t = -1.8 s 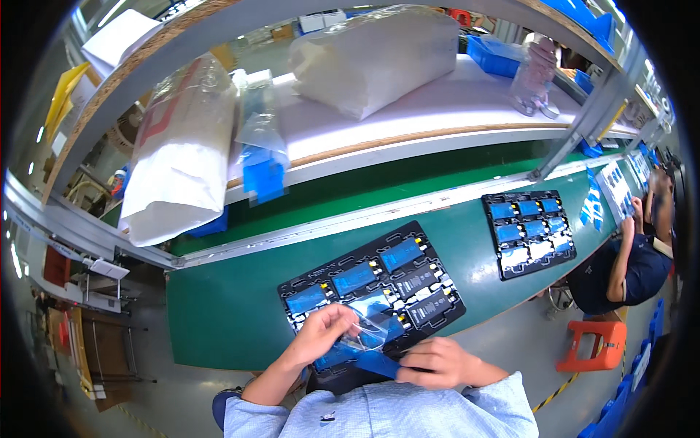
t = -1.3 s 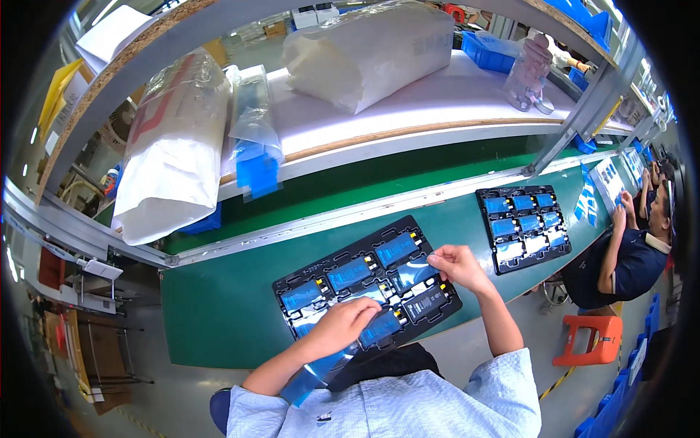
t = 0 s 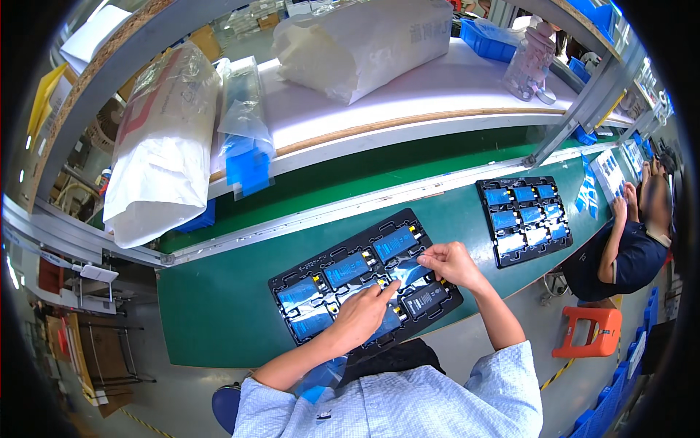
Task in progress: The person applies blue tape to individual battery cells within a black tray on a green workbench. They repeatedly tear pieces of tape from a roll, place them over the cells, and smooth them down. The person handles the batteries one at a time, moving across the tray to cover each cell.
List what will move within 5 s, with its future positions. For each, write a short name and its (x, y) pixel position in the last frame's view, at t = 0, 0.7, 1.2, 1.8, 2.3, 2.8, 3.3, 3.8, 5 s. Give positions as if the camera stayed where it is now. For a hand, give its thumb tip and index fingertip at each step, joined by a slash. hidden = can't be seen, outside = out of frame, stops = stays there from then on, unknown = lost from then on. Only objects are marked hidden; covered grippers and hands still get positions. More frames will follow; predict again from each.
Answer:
clear backing strip with blue films: (324, 374) (325, 375) (343, 359) (349, 363) (371, 355) (368, 368) (387, 356) (395, 348) (401, 348)
blue film piece: hidden hidden hidden hidden (397, 348) (432, 296) (425, 299) stops
left hand: (384, 304)/(395, 285) (387, 299)/(395, 282) (378, 334)/(383, 294) (377, 350)/(380, 337) (382, 360)/(378, 344) (370, 363)/(363, 362) (398, 348)/(405, 326) (399, 341)/(408, 313) (401, 338)/(407, 308)
right hand: (420, 260)/(423, 262) (415, 279)/(426, 263) (413, 303)/(417, 296) (389, 354)/(389, 343) (416, 336)/(415, 331) (454, 280)/(452, 284) (438, 286)/(440, 286) stops

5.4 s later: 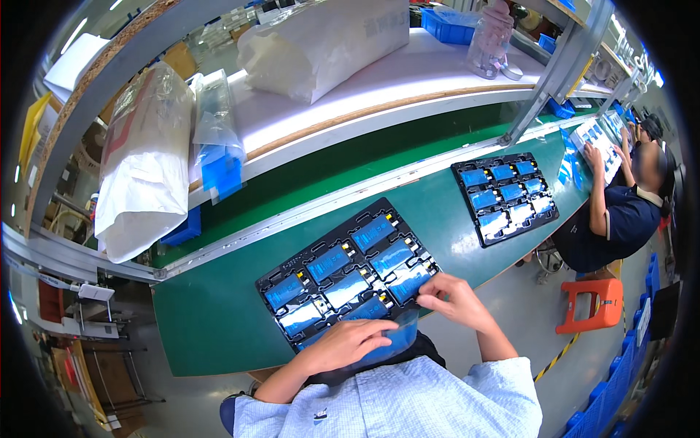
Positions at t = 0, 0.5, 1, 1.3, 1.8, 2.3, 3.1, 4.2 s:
black battery tray: (348, 280) (348, 280) (348, 280) (348, 280) (350, 283) (349, 279) (473, 199) (492, 200)
clear backing strip with blue films: (388, 337) (345, 358) (325, 361) (340, 376) (322, 364) (317, 369) (450, 251) (468, 253)
blue film piece: (390, 258) (390, 258) (390, 258) (390, 258) (393, 257) (390, 254) (514, 189) (520, 189)
blue film piece: (408, 285) (408, 285) (408, 285) (408, 285) (408, 286) (412, 285) (523, 214) hidden
left hand: (388, 341)/(395, 322) (338, 356)/(337, 348) (331, 368)/(324, 335) (337, 377)/(331, 371) (317, 365)/(310, 361) (312, 369)/(309, 366) (442, 238)/(439, 237) (476, 238)/(471, 240)
right hand: (421, 301)/(424, 295) (376, 346)/(374, 332) (344, 366)/(350, 362) (353, 380)/(349, 368) (418, 246)/(423, 244) (412, 237)/(407, 238) (532, 186)/(530, 192) (542, 179)/(544, 177)

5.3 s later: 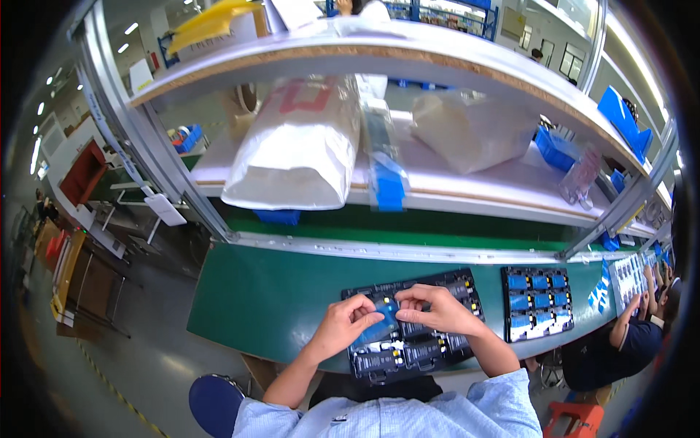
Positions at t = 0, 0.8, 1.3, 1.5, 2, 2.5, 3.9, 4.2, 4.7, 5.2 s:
clear backing strip with blue films: (374, 322) (320, 352) (326, 362) hidden hidden hidden (358, 373) (357, 379) (338, 376) (360, 367)
blue film piece: (383, 313) (407, 304) (365, 308) stops
blue film piece: hidden hidden hidden hidden hidden hidden (362, 370) (361, 374) (400, 331) (369, 336)
left hand: (381, 318)/(372, 315) (304, 338)/(297, 349) (345, 331)/(344, 318) (348, 332)/(346, 320) (348, 331)/(349, 318) (348, 332)/(350, 320) (365, 360)/(370, 353) (361, 370)/(362, 365) (326, 362)/(311, 369) (347, 358)/(345, 344)
right hand: (400, 316)/(398, 301) (425, 303)/(422, 307) (383, 307)/(384, 309) (383, 308)/(384, 310) (381, 308)/(384, 310) (380, 311)/(386, 306) (372, 370)/(372, 365) (369, 374)/(371, 367) (414, 331)/(413, 334) (384, 335)/(386, 336)

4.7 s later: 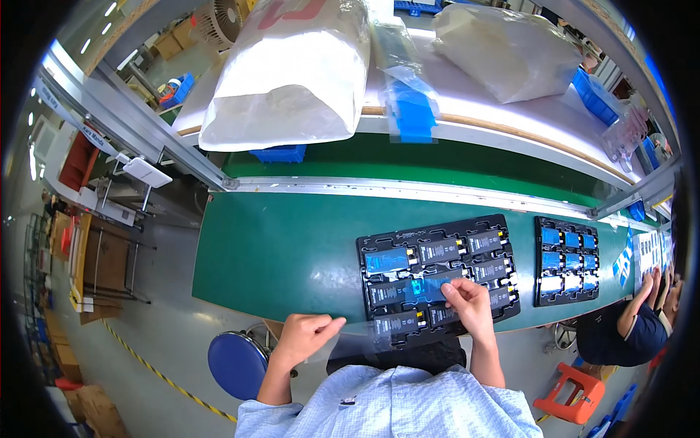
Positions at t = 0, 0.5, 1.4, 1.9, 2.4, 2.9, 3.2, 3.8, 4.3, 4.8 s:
clear backing strip with blue films: (355, 339) (380, 329) (387, 330) (363, 351) hidden hidden hidden hidden hidden hidden
clear backing strip with blue films: hidden hidden hidden hidden hidden (409, 110) (412, 114) (419, 112) (462, 160) (505, 251)
blue film piece: (427, 289) (391, 293) stops
left hand: (343, 324)/(326, 332) (365, 318)/(364, 302) (365, 319)/(372, 301) (341, 351)/(345, 337) (291, 309)/(286, 305) (345, 356)/(349, 350) (391, 217)/(396, 196) (418, 132)/(419, 94) (407, 114)/(406, 86) (415, 157)/(433, 100)
right hand: (442, 289)/(440, 291) (407, 291)/(410, 291) (405, 291)/(409, 289) (425, 280)/(425, 283) (446, 209)/(446, 214) (431, 113)/(439, 125) (436, 109)/(430, 127) (440, 101)/(439, 114) (492, 171)/(492, 194) (538, 268)/(539, 273)

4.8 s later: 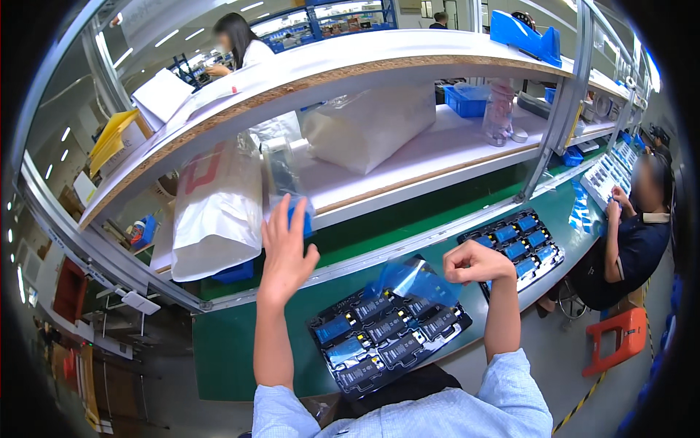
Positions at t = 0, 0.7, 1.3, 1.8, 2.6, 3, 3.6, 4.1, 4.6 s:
clear backing strip with blue films: (413, 283) (390, 349) (347, 356) (378, 367) (348, 401) (339, 417) (350, 411) (358, 411) (358, 407)
blue film piece: hidden hidden hidden hidden (378, 383) (366, 377) stops
left hand: (310, 247)/(302, 204) (374, 340)/(377, 335) (352, 370)/(354, 361) (368, 365)/(372, 358) (339, 393)/(325, 403) (347, 406)/(342, 397) (348, 401)/(344, 390) stops
right hand: (451, 280)/(457, 283) (395, 337)/(382, 342) (396, 329)/(385, 346) (400, 347)/(392, 359) (391, 375)/(393, 375) (380, 369)/(384, 369) (376, 369)/(381, 369) (375, 370)/(378, 370) (373, 365)/(382, 358)

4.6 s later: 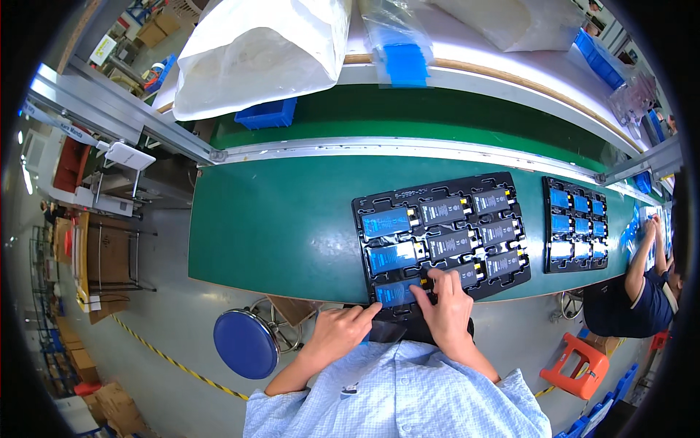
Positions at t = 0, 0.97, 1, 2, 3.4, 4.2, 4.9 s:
clear backing strip with blue films: (381, 331) (390, 312) (390, 314) (384, 319) (398, 310) (427, 316) (414, 311)
blue film piece: hidden (405, 305) (406, 305) (450, 278) stops
left hand: (368, 320)/(377, 305) (400, 306)/(409, 284) (399, 306)/(407, 284) (418, 314)/(417, 302) (413, 303)/(429, 287) (408, 305)/(423, 298) (421, 295)/(415, 290)
right hand: (417, 285)/(431, 280) (409, 310)/(410, 296) (409, 307)/(412, 294) (467, 273)/(467, 271) (463, 277)/(474, 267) (460, 312)/(452, 312) (436, 299)/(438, 295)

